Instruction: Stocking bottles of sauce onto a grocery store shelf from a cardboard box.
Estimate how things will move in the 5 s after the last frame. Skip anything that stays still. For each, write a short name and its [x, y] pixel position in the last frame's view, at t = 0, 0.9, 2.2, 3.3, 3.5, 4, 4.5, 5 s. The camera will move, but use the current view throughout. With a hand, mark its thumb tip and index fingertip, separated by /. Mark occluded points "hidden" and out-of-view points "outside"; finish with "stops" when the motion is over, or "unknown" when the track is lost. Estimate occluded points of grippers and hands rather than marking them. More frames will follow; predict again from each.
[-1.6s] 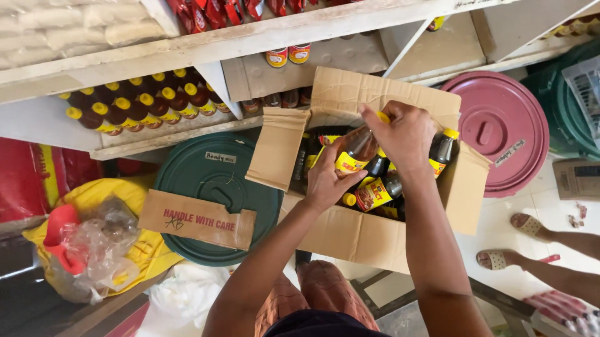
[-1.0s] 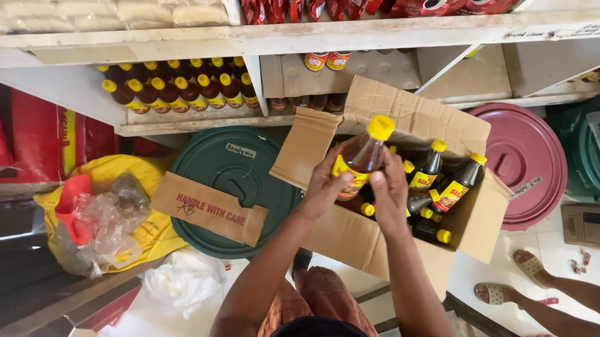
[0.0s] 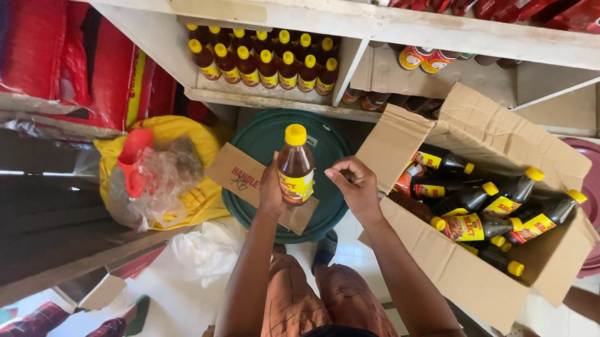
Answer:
amber sauce bottle with yellow cap: [295, 168] [267, 136] [278, 42] [277, 43] [277, 43] [276, 46] [276, 46] hidden
left hand: [273, 155]/[291, 155] [249, 130]/[262, 133] [241, 37]/[265, 36] [259, 34]/[267, 31] [259, 33]/[270, 32] [260, 37]/[269, 37] [226, 119]/[231, 116] [230, 167]/[220, 149]
right hand: [330, 172]/[331, 171] [259, 151]/[272, 124] [271, 46]/[286, 31] [271, 42]/[280, 28] [270, 42]/[284, 26] [284, 39]/[290, 31] [275, 55]/[289, 38] [272, 134]/[271, 128]

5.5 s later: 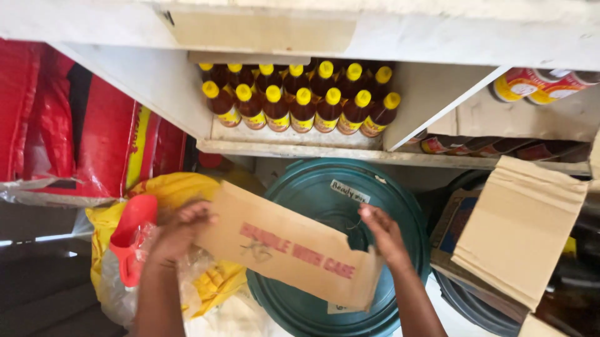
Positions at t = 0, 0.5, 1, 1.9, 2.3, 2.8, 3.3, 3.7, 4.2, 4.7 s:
cardboard strip printed HANDLE WITH CARE: [289, 247] [293, 120] [301, 96] [300, 98] [294, 109] [269, 175] [297, 191] [309, 194] [238, 248] [200, 222]
left hand: [215, 218]/[218, 208] [196, 115]/[197, 110] [216, 108]/[210, 90] [213, 115]/[209, 104] [206, 132]/[205, 122] [192, 203]/[195, 187] [219, 205]/[224, 189] [232, 205]/[232, 184] [232, 272]/[220, 254] [193, 264]/[185, 241]
right hand: [367, 213]/[362, 207] [378, 137]/[378, 135] [383, 111]/[383, 107] [387, 107]/[384, 106] [375, 117]/[376, 111] [364, 179]/[362, 170] [369, 183]/[367, 175] [386, 200]/[381, 184] [223, 335]/[219, 290] [328, 211]/[330, 197]

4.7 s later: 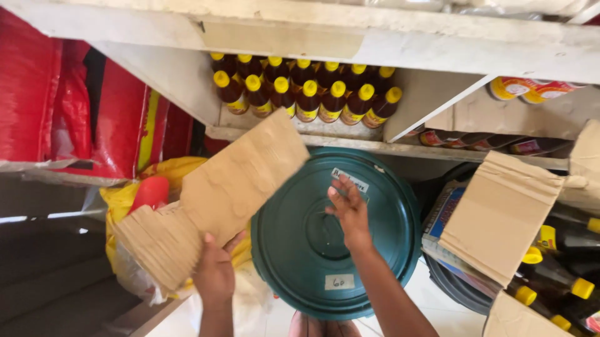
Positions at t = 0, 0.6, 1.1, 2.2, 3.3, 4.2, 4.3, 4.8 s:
cardboard strip printed HANDLE WITH CARE: [216, 197] [308, 98] [319, 95] [316, 101] [309, 96] stops
dark sauce bottle with yellow cap: hidden hidden hidden hidden outside outside outside [580, 252]
left hand: [208, 236]/[199, 216] [245, 112]/[244, 106] [239, 93]/[237, 95] [236, 94]/[233, 93] [451, 252]/[452, 244] outside/[597, 256] outside outside
right hand: [331, 190]/[334, 177] [378, 118]/[375, 126] [389, 100]/[384, 106] [390, 102]/[385, 107] [486, 293]/[486, 281] outside outside outside

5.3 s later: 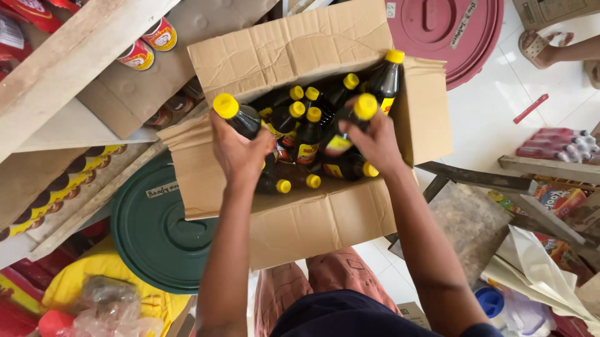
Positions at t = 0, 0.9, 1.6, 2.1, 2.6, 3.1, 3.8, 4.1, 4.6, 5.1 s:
amber sauce bottle with yellow cap: hidden hidden hidden hidden hidden [359, 100] [378, 113] [346, 150] [201, 269] [96, 292]
dark sauce bottle with yellow cap: [243, 123] [241, 149] [266, 125] stops
dark sauce bottle with yellow cap: [347, 127] [316, 153] stops
dark sauce bottle with yellow cap: [384, 87] [384, 87] [384, 87] [368, 82] [310, 150] [267, 159] [263, 178] [281, 168] stops
left hand: [262, 127]/[226, 109] [253, 163]/[247, 139] [230, 148]/[243, 134] [367, 88]/[353, 69] [290, 143]/[282, 148] [240, 161]/[232, 163] [221, 202]/[219, 194] [216, 197]/[215, 182] [216, 297]/[213, 204] [137, 301]/[107, 258]
right hand: [344, 125]/[352, 106] [294, 90]/[302, 84] [285, 161]/[288, 126] [354, 96]/[398, 67] [381, 116]/[374, 93] [372, 107]/[371, 91] [411, 115]/[411, 97] [380, 149]/[379, 123] [195, 308]/[151, 294] [73, 316]/[62, 276]

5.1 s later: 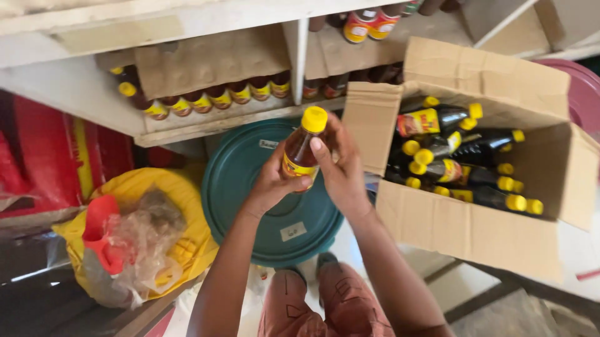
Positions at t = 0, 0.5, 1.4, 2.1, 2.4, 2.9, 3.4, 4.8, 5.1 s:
amber sauce bottle with yellow cap: [304, 150] [219, 172] [238, 204] [230, 155] [236, 151] [257, 139] [242, 76] [238, 12] [236, 22]
left hand: [310, 182]/[302, 139] [235, 196]/[217, 164] [238, 196]/[234, 194] [246, 176]/[237, 154] [253, 171]/[236, 144] [266, 158]/[233, 138] [254, 100]/[231, 69] [236, 39]/[235, 21] [240, 55]/[239, 38]
right hand: [307, 146]/[319, 114] [304, 189]/[305, 172] [318, 209]/[319, 186] [318, 225]/[317, 203] [319, 227]/[317, 208] [279, 155]/[277, 133] [241, 106]/[257, 73] [233, 29]/outside [229, 34]/[244, 4]

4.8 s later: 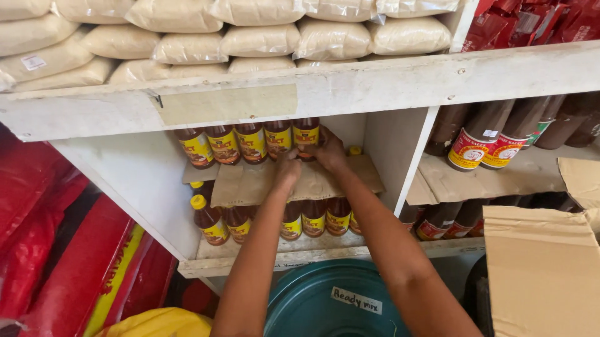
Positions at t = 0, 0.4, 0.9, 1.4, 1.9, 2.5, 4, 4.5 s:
cardboard strip printed HANDLE WITH CARE: [296, 181] [296, 181] [279, 191] [279, 191] [278, 193] [283, 190] [281, 196] [280, 196]
amber sauce bottle with yellow cap: [306, 136] [304, 140] [305, 139] [305, 142] [307, 143] [295, 145] stops
left hand: [298, 161]/[299, 147] [302, 171]/[303, 157] [317, 207]/[317, 185] [316, 204]/[312, 185] [314, 203]/[308, 183] [316, 204]/[310, 184] [263, 218]/[264, 201] [264, 219]/[265, 202]
right hand: [300, 147]/[311, 126] [296, 150]/[312, 130] [298, 141]/[312, 123] [298, 145]/[316, 124] [299, 144]/[316, 126] [288, 151]/[305, 134] [313, 183]/[316, 174] [311, 177]/[313, 174]

